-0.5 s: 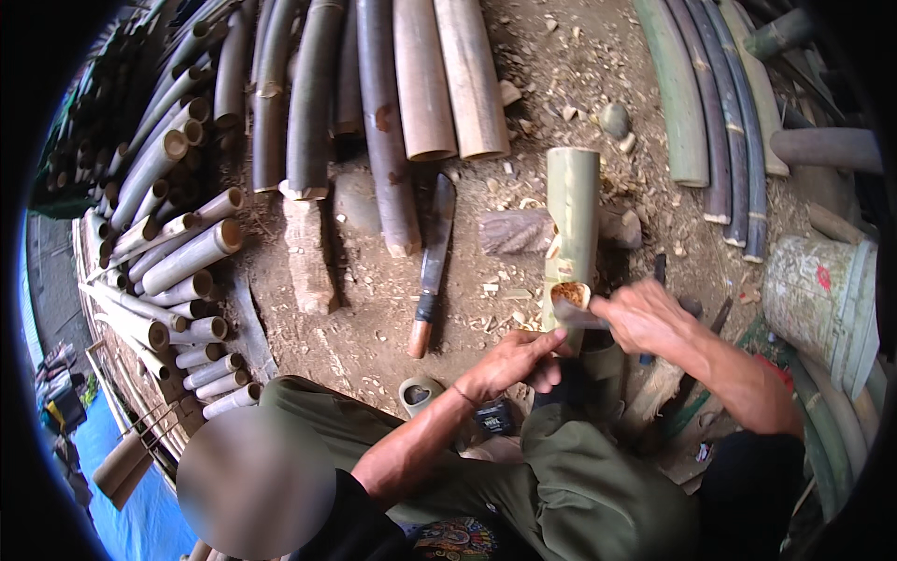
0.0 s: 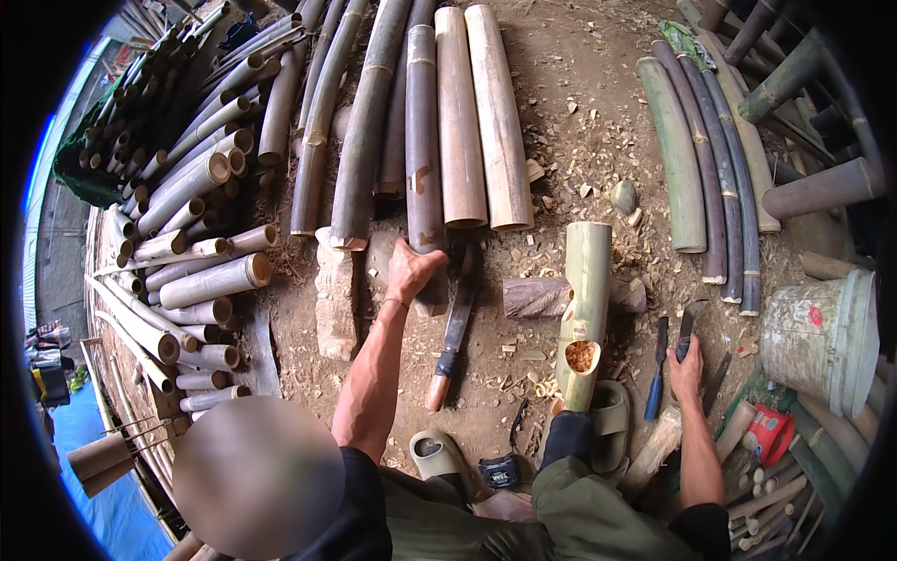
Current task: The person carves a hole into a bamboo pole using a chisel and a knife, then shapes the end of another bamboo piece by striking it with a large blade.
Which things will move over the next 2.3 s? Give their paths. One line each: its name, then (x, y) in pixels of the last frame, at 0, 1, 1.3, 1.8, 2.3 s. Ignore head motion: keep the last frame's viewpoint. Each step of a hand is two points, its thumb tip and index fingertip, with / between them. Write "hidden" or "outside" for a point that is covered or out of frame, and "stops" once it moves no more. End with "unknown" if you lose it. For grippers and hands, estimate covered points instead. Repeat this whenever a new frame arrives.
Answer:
dark brown bamboo pole: (423, 157) (379, 363) (390, 424) (724, 521) (777, 514)
small dark-handled carving knife: (684, 341) (694, 468) stops
left hand: (438, 253)/(421, 245) (415, 452)/(389, 304) (435, 530)/(437, 384) unknown
right hand: (673, 350)/(690, 331) (638, 462)/(660, 453) (636, 466)/(657, 458) (632, 478)/(653, 469) (630, 487)/(651, 478)

